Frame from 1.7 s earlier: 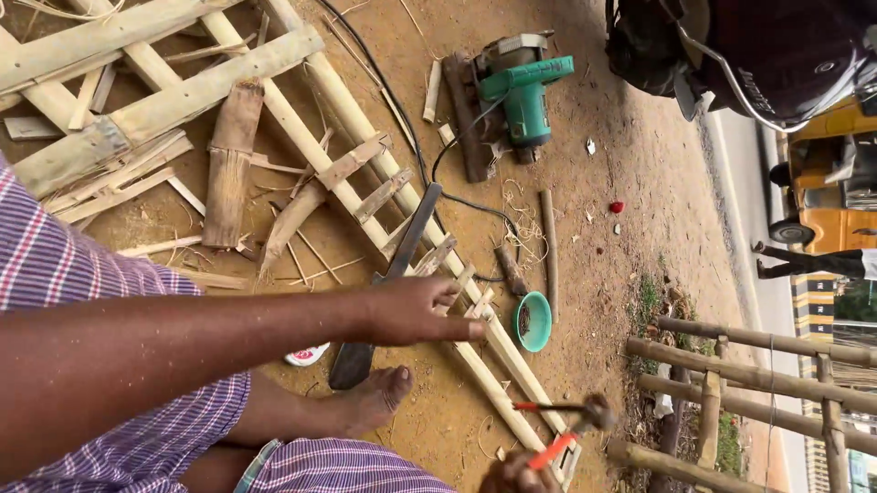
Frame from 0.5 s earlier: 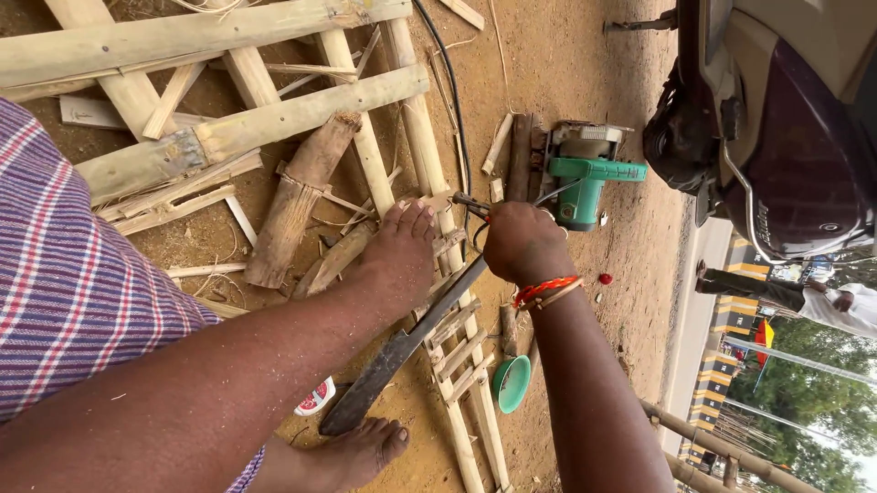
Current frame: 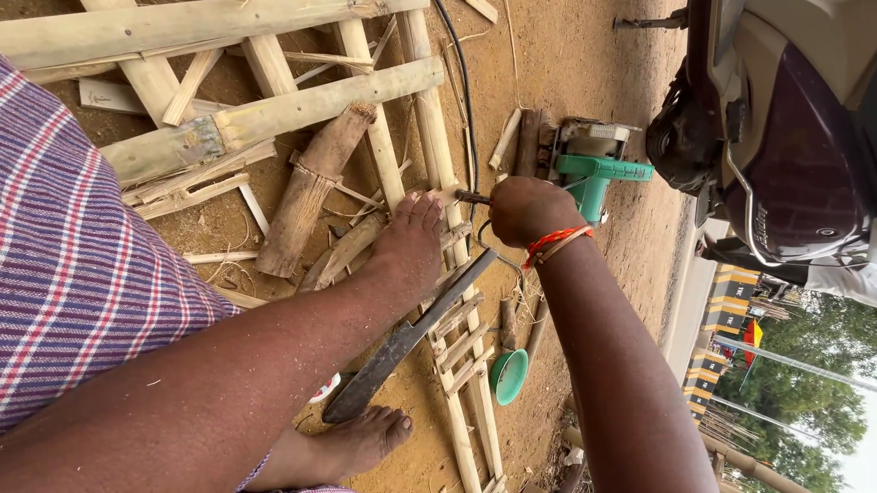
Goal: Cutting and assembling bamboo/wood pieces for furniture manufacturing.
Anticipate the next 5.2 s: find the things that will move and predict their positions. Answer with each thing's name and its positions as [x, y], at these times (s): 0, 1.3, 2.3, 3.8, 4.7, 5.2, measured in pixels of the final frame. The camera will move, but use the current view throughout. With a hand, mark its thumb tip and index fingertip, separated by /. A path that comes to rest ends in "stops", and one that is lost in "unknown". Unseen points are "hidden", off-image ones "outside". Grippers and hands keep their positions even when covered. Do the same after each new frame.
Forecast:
orange-handled pincers: [477, 199] [483, 201] [492, 191] [469, 212] [488, 244] [508, 214]
left hand: [419, 259]/[437, 214] [427, 270]/[440, 214] [431, 257]/[441, 214] [447, 249]/[445, 201] [498, 192]/[469, 173] [491, 187]/[482, 179]
right hand: [506, 218]/[504, 222] [491, 210]/[507, 224] [522, 220]/[521, 220] [476, 195]/[455, 209] [473, 246]/[458, 251] [521, 245]/[509, 231]

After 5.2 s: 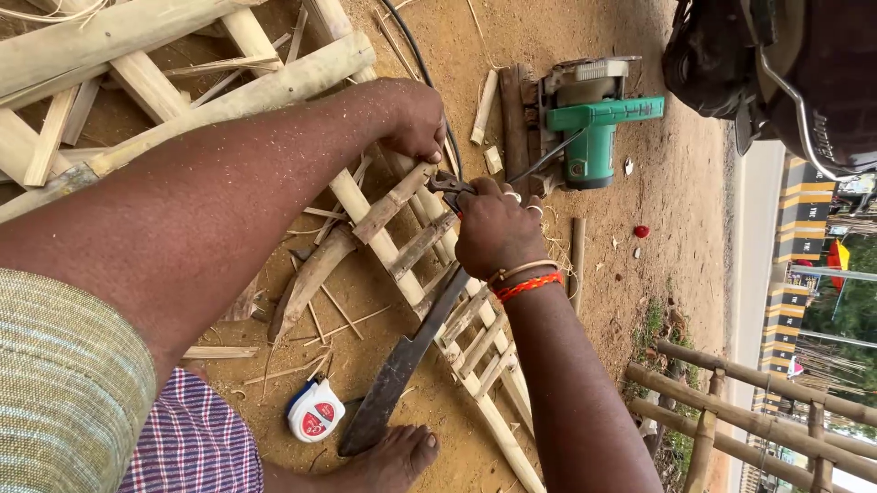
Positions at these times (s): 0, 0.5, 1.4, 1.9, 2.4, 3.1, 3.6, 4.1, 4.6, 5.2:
orange-handled pincers: [455, 194] [450, 203] [447, 220] [443, 215] [433, 223] [427, 218] [417, 203] [432, 400] [493, 388] [473, 396]
dark steel machete: [411, 351] [411, 351] [411, 351] [411, 351] [411, 351] [411, 351] [411, 351] [411, 351] [411, 351] [445, 336]
left hand: [437, 167]/[429, 159] [434, 171]/[436, 160] [435, 170]/[429, 156] [426, 173]/[413, 150] [427, 173]/[412, 152] [423, 165]/[408, 147] [424, 171]/[406, 154] [450, 164]/[435, 148] [361, 290]/[356, 282] [360, 256]/[360, 249]
right hand: [473, 227]/[461, 212] [470, 227]/[456, 212] [447, 240]/[425, 224] [429, 203]/[424, 217] [440, 212]/[419, 211] [427, 194]/[409, 211] [396, 207]/[387, 227] [415, 406]/[419, 388] [476, 371]/[499, 393] [429, 298]/[452, 289]

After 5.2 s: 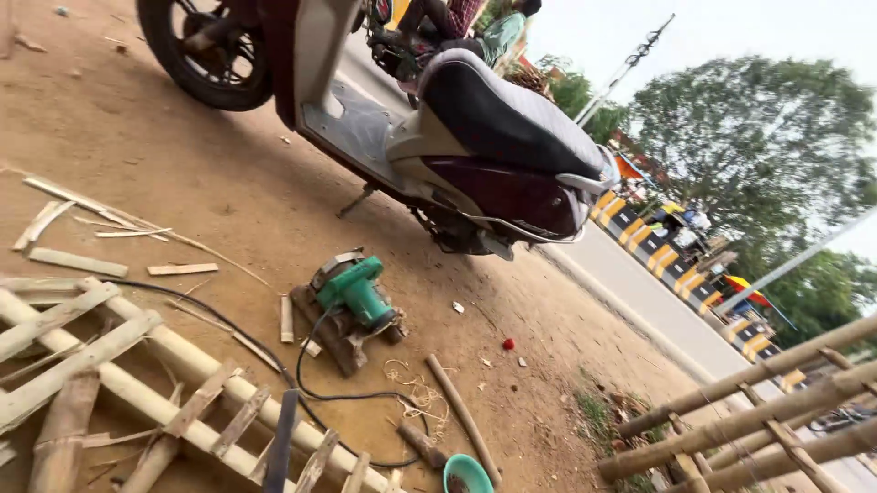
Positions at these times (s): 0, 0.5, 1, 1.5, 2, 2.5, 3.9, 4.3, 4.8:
dark steel machete: [261, 450] [302, 429] [280, 422] [244, 382] [239, 393] [254, 395] [229, 394] [265, 375] [279, 400]
left hand: [206, 435]/[210, 430] [232, 299]/[227, 297] [245, 303]/[241, 304] [245, 312]/[240, 310] [244, 322]/[239, 320] [218, 352]/[212, 332] [224, 370]/[226, 360] [207, 357]/[211, 329] [258, 309]/[268, 307]
right hand: [288, 438]/[313, 420] outside outside [227, 473]/[283, 400] [213, 478]/[276, 403] [213, 473]/[258, 474] [208, 474]/[247, 481] [236, 460]/[266, 464] [238, 474]/[262, 487]

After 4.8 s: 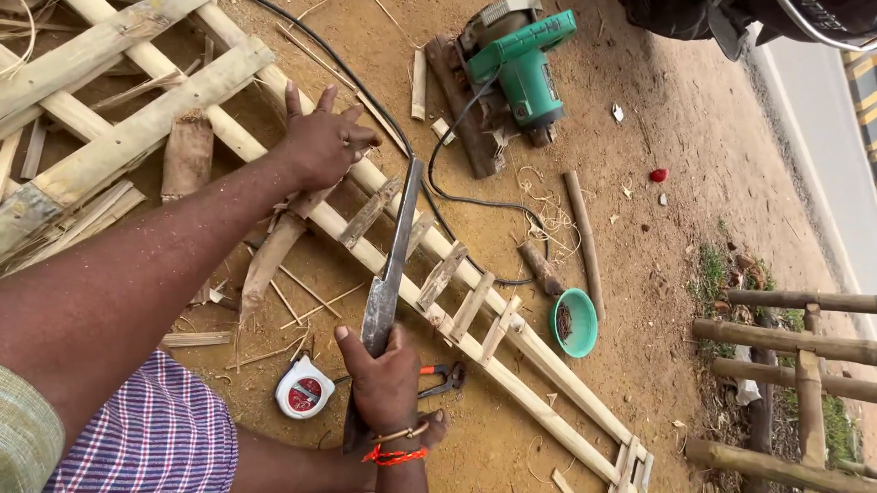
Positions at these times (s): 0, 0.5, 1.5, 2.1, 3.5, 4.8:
dark steel machete: [391, 274] [369, 250] [380, 242] [353, 237] [407, 241] [480, 431]
left hand: [366, 148]/[376, 146] [366, 150]/[370, 150] [333, 187]/[326, 186] [330, 194]/[325, 199] [340, 199]/[326, 192] [162, 245]/[168, 220]
right hand: [341, 330]/[362, 345] [325, 311]/[369, 327] [325, 305]/[364, 315] [323, 297]/[365, 306] [338, 304]/[377, 308] [440, 433]/[436, 447]

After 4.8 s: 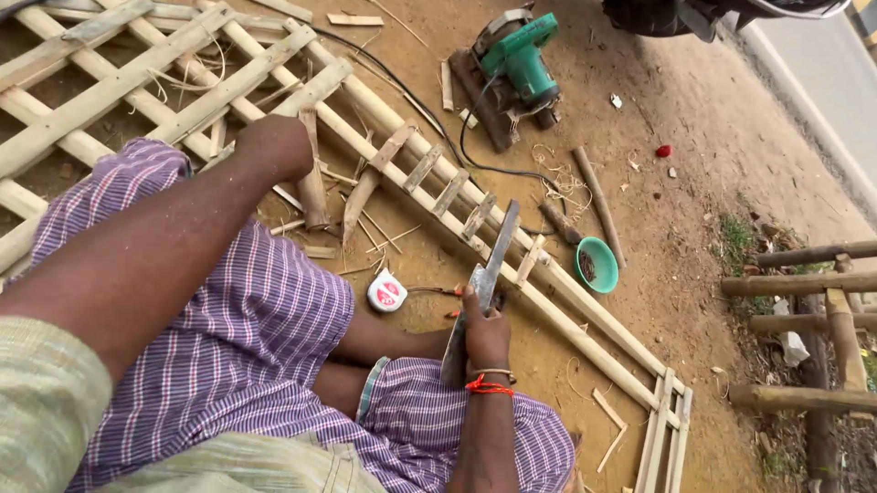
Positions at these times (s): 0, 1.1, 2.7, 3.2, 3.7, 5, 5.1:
dark steel machete: [485, 285] [485, 279] [485, 279] [467, 280] [451, 281] [601, 420] [586, 422]
thick brown bamboo log: [311, 171] [266, 114] hidden hidden hidden hidden hidden
short bamboo piece: hidden hidden [524, 400] [566, 383] [380, 191] [543, 398] [534, 404]
left hand: [286, 166]/[287, 157] [242, 114]/[221, 111] unknown
right hand: [458, 292]/[459, 317] [338, 171]/[338, 170] [544, 415]/[550, 415] [562, 382]/[577, 385] [467, 249]/[468, 266] [553, 462]/[556, 456] [540, 462]/[543, 460]

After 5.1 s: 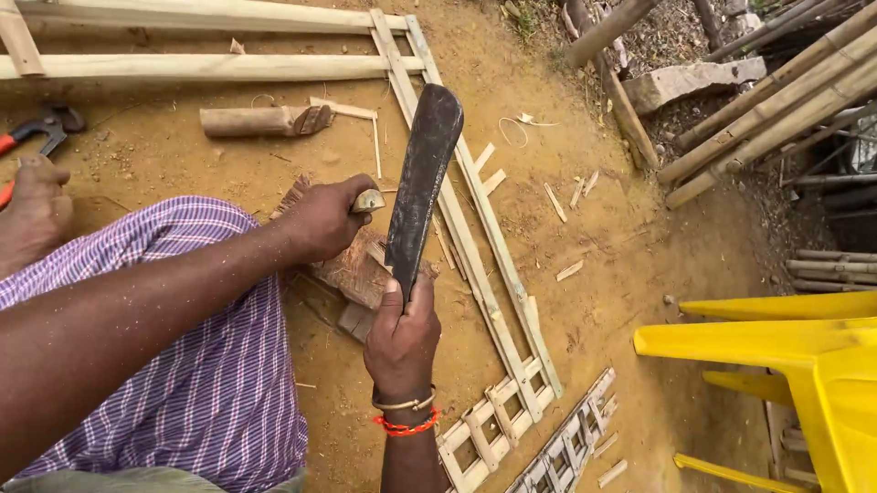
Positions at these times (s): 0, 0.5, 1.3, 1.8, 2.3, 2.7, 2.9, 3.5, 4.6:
dark steel machete: [418, 192] [396, 186] [396, 180] [400, 213] [404, 164] [383, 178] [471, 173] [364, 238] [414, 197]
short bamboo piece: [366, 204] [366, 222] [371, 221] [359, 256] [363, 214] [363, 204] [412, 199] [374, 253] [369, 227]
left hand: [369, 216]/[373, 198] [364, 235]/[380, 214] [367, 233]/[384, 211] [338, 255]/[326, 191] [347, 236]/[315, 158] [375, 251]/[339, 166] [377, 236]/[348, 144] [376, 275]/[367, 195] [373, 238]/[368, 219]
right hand: [394, 281]/[400, 269] [379, 268]/[392, 257] [375, 265]/[387, 263] [392, 290]/[397, 294] [382, 247]/[391, 248] [374, 251]/[383, 249] [402, 256]/[420, 251] [348, 304]/[356, 281] [391, 275]/[391, 275]

